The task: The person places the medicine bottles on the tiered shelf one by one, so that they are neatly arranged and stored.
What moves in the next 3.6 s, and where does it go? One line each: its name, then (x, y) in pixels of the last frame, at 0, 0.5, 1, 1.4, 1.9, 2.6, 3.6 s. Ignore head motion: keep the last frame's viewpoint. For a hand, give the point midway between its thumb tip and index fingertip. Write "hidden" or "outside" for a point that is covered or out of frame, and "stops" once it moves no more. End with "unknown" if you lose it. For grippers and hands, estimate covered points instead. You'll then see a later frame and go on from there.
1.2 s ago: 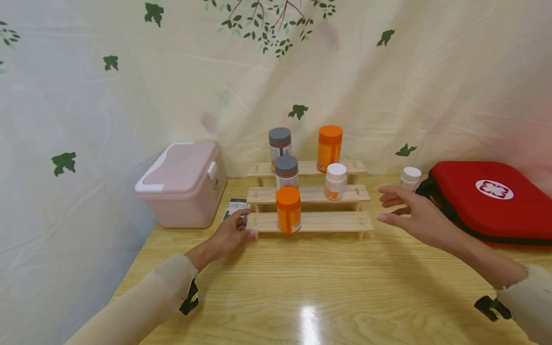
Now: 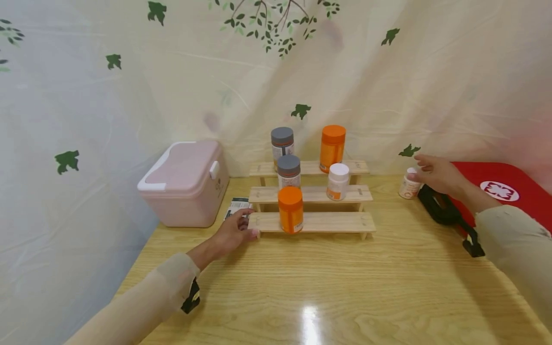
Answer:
small white medicine bottle: (411, 184) (411, 184) (410, 185) (416, 187) (415, 187) (376, 196) (340, 212)
right hand: (411, 166) (411, 173) (410, 174) (416, 178) (415, 180) (377, 190) (339, 203)

